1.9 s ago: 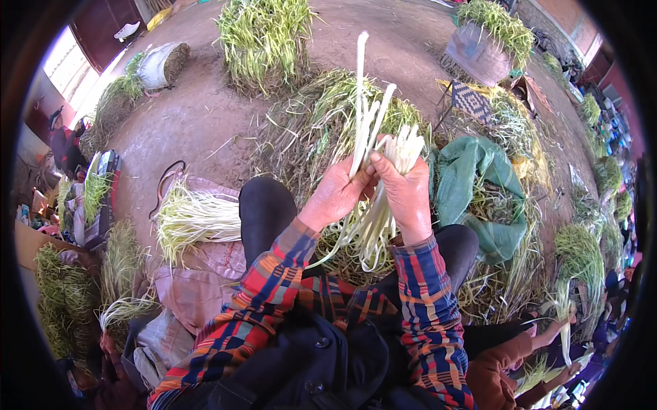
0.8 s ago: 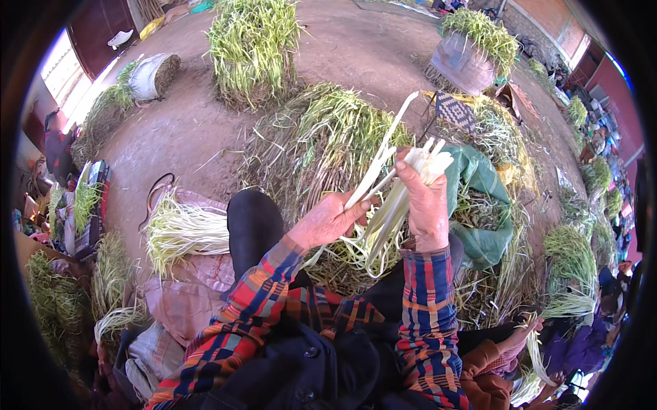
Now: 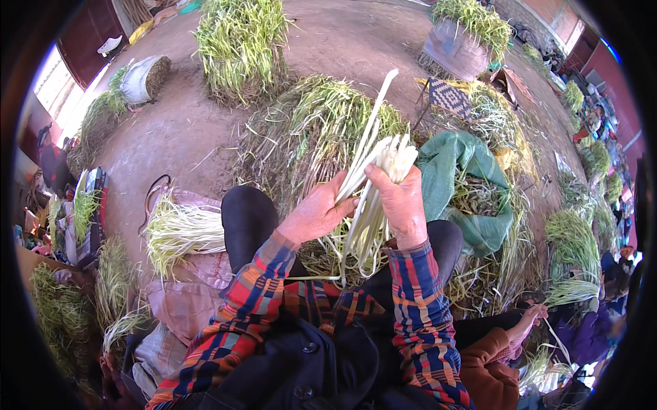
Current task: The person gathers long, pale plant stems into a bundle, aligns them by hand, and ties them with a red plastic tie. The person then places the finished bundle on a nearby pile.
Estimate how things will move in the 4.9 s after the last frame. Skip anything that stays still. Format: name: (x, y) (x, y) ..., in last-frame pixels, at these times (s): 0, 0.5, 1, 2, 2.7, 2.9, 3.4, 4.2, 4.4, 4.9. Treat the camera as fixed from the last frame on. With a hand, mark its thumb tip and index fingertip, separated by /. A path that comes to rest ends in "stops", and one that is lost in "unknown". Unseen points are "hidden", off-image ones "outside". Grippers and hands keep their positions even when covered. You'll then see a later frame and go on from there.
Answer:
bundle of long pale yellow-green stems: (374, 207) (388, 209) (382, 211) (379, 207) (396, 185) (461, 100) (464, 140) (418, 218) (415, 225) (426, 223)
left hand: (357, 197)/(357, 178) (344, 185)/(352, 192) (338, 184)/(338, 177) (350, 200)/(343, 180) (347, 199)/(337, 177) (269, 171)/(259, 159) (379, 217)/(396, 229) (408, 243)/(417, 259) (406, 253)/(414, 274) (415, 249)/(416, 247)
right hand: (365, 164)/(366, 160) (402, 157)/(407, 143) (394, 162)/(395, 153) (391, 161)/(391, 154) (429, 125)/(431, 119) (607, 88)/(590, 62) (484, 88)/(480, 87) (371, 295)/(369, 279) (370, 306)/(362, 291) (363, 317)/(361, 308)

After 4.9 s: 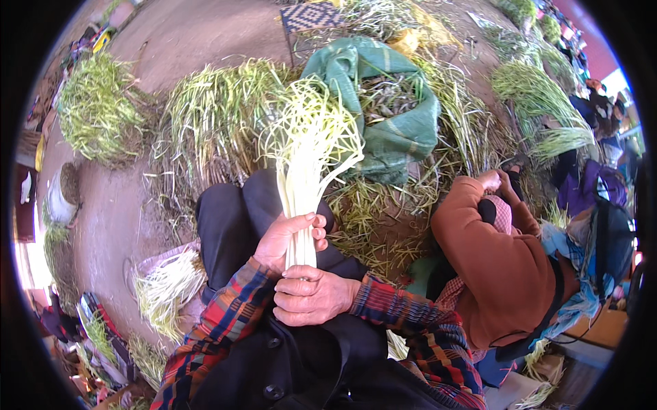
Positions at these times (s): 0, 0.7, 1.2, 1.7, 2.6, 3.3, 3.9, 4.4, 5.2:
bundle of long pale yellow-green stems: (305, 179) (254, 189) (244, 217) (248, 217) (246, 223) (241, 230) (240, 238) (242, 244) (255, 232)
left hand: (310, 214)/(314, 208) (219, 275)/(224, 247) (213, 285)/(217, 268) (214, 287)/(218, 266) (195, 305)/(190, 281) (203, 315)/(213, 293) (214, 316)/(221, 296) (229, 319)/(228, 289) (239, 323)/(227, 306)
right hand: (293, 313)/(278, 310) (331, 222)/(328, 215) (299, 219)/(296, 210) (295, 212)/(301, 212) (388, 200)/(394, 209) (278, 234)/(276, 229) (289, 240)/(279, 230) (282, 257)/(275, 250) (284, 256)/(286, 250)

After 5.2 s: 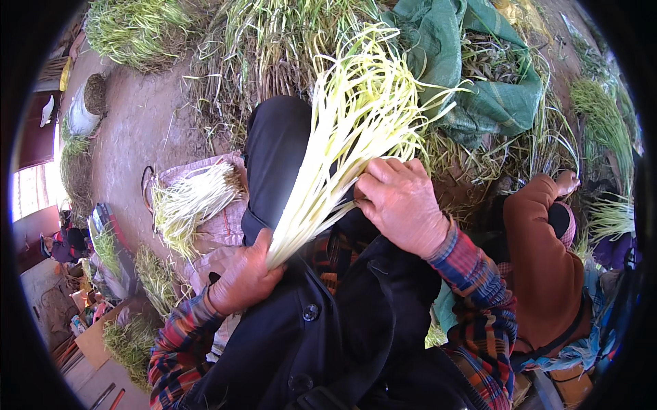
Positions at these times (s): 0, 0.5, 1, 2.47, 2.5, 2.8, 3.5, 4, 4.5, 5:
bundle of long pale yellow-green stems: (331, 159) (337, 160) (303, 160) (304, 100) (307, 88) (447, 23) (299, 168) (293, 176) (271, 180) (278, 181)
left hand: (280, 266)/(270, 243) (285, 262)/(284, 231) (213, 246)/(212, 219) (150, 149)/(153, 127) (144, 127)/(151, 108) outside (189, 195)/(191, 177) (165, 204)/(165, 185) (164, 211)/(165, 196) (191, 220)/(191, 202)
right hand: (363, 198)/(369, 192) (446, 143)/(450, 145) (523, 167)/(526, 164) (453, 159)/(458, 153) (454, 153)/(459, 146) (572, 169)/(609, 178) (379, 154)/(365, 136) (476, 168)/(477, 162) (262, 248)/(204, 219) (371, 144)/(356, 129)

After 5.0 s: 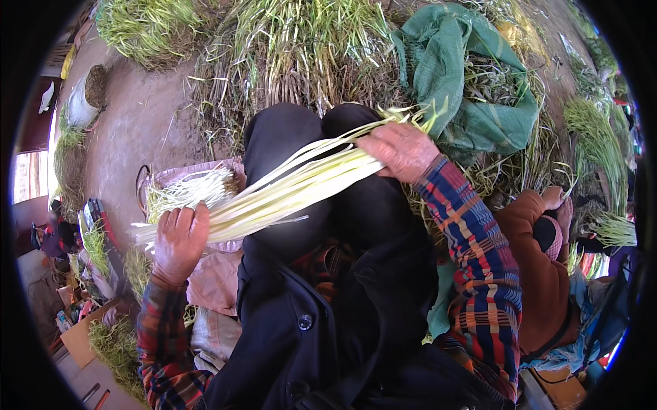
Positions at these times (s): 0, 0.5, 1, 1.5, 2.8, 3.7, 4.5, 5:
bundle of long pale yellow-green stems: (287, 190) (306, 183) (322, 158) (335, 158) (322, 188) (318, 193) (307, 195) (320, 193)
left hand: (196, 223)/(198, 205) (193, 220)/(195, 198) (222, 204)/(220, 189) (241, 204)/(237, 192) (234, 229)/(236, 211) (230, 227)/(231, 208) (223, 222)/(225, 203) (225, 224)/(226, 206)
right hand: (377, 159)/(364, 144) (486, 159)/(484, 148) (351, 197)/(351, 181) (341, 198)/(340, 187) (380, 201)/(379, 187) (369, 212)/(366, 199) (372, 224)/(372, 220) (342, 230)/(349, 225)

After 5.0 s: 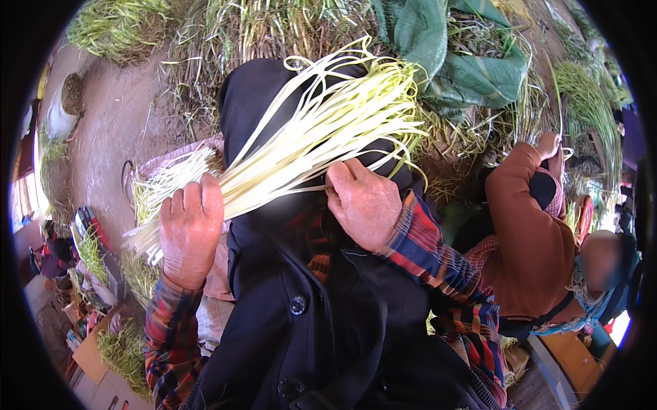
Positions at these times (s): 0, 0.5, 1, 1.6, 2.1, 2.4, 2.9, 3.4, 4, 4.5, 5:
bundle of long pale yellow-green stems: (303, 149) (301, 154) (277, 152) (296, 164) (285, 167) (285, 174) (284, 187) (282, 185) (288, 184) (286, 174) (288, 172)
left hand: (205, 195)/(204, 175) (207, 208)/(209, 193) (188, 196)/(185, 176) (197, 202)/(196, 183) (198, 201)/(198, 181) (195, 192)/(197, 179) (204, 194)/(209, 180) (203, 191)/(210, 173) (205, 195)/(214, 178) (184, 196)/(190, 173) (184, 196)/(189, 172)
right hand: (332, 188)/(338, 180) (475, 131)/(478, 127) (337, 161)/(319, 132) (401, 192)/(406, 174) (359, 185)/(357, 172) (360, 191)/(350, 173) (356, 191)/(354, 182) (354, 189)/(346, 179) (339, 188)/(343, 177) (490, 98)/(493, 99) (355, 192)/(339, 171)

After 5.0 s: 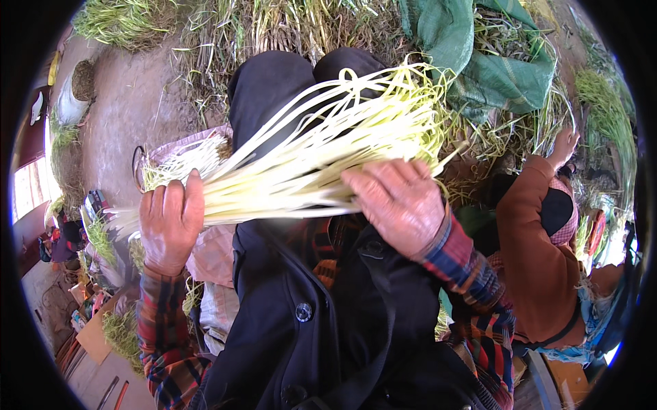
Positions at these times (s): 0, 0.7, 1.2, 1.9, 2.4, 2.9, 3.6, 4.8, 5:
bundle of long pale yellow-green stems: (298, 174) (300, 177) (302, 177) (311, 153) (289, 129) (324, 130) (311, 150) (301, 167) (305, 174)
left hand: (188, 194)/(193, 171) (196, 200)/(200, 176) (198, 200)/(202, 174) (234, 236)/(232, 207) (227, 254)/(249, 240) (224, 277)/(244, 253) (224, 253)/(221, 242) (213, 268)/(214, 236) (213, 258)/(207, 242)
right hand: (369, 198)/(353, 176) (436, 122)/(429, 80) (383, 201)/(365, 184) (442, 107)/(441, 56) (356, 178)/(348, 126) (441, 64)/(437, 52) (494, 119)/(489, 84) (401, 156)/(395, 148) (451, 107)/(447, 97)

